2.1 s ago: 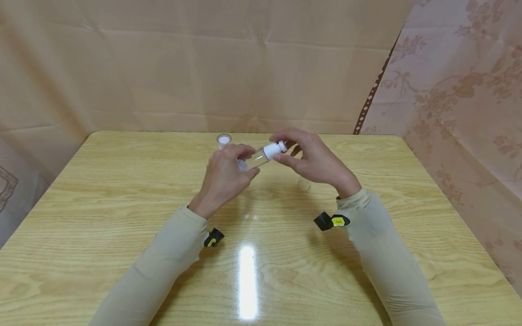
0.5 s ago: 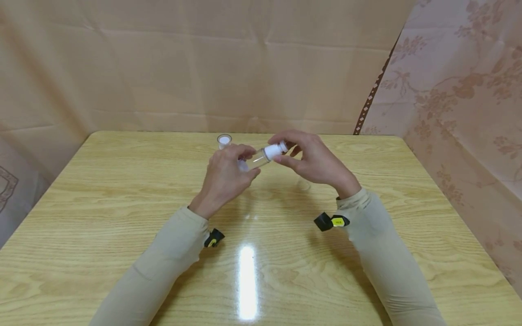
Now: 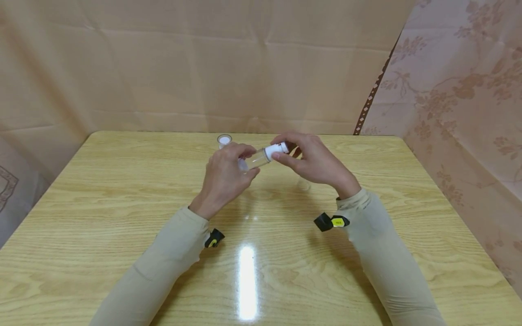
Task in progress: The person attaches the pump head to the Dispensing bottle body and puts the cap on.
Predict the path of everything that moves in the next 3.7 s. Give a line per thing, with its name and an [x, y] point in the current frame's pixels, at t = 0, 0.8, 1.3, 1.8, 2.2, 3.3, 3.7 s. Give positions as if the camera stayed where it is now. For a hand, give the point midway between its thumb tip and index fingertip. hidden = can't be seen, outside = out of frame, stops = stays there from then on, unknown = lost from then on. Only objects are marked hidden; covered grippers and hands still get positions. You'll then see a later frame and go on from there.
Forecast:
right hand: [272, 153] [272, 155] [273, 155] [274, 154] [284, 150] [300, 170] [300, 176]

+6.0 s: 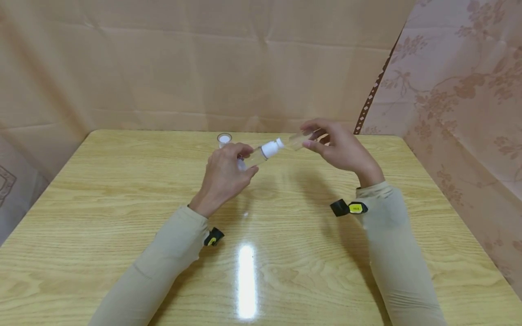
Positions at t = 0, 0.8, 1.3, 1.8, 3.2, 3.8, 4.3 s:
clear plastic cap: [301, 140] [297, 138] [292, 141] [287, 144] [283, 149] [279, 150] [278, 150]
right hand: [303, 137] [298, 136] [292, 138] [288, 142] [284, 149] [280, 150] [278, 152]

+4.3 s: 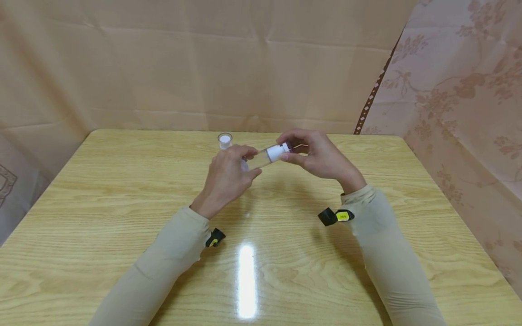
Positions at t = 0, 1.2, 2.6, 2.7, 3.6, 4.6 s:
clear dispensing bottle body: [255, 160] [256, 161] [255, 162] [255, 162] [257, 167] [263, 183]
white pump head: [277, 151] [278, 152] [276, 154] [276, 154] [271, 151] [263, 166]
clear plastic cap: [280, 150] [279, 152] [278, 153] [278, 153] [272, 150] [263, 164]
left hand: [260, 163] [263, 163] [262, 165] [262, 165] [262, 167] [266, 178]

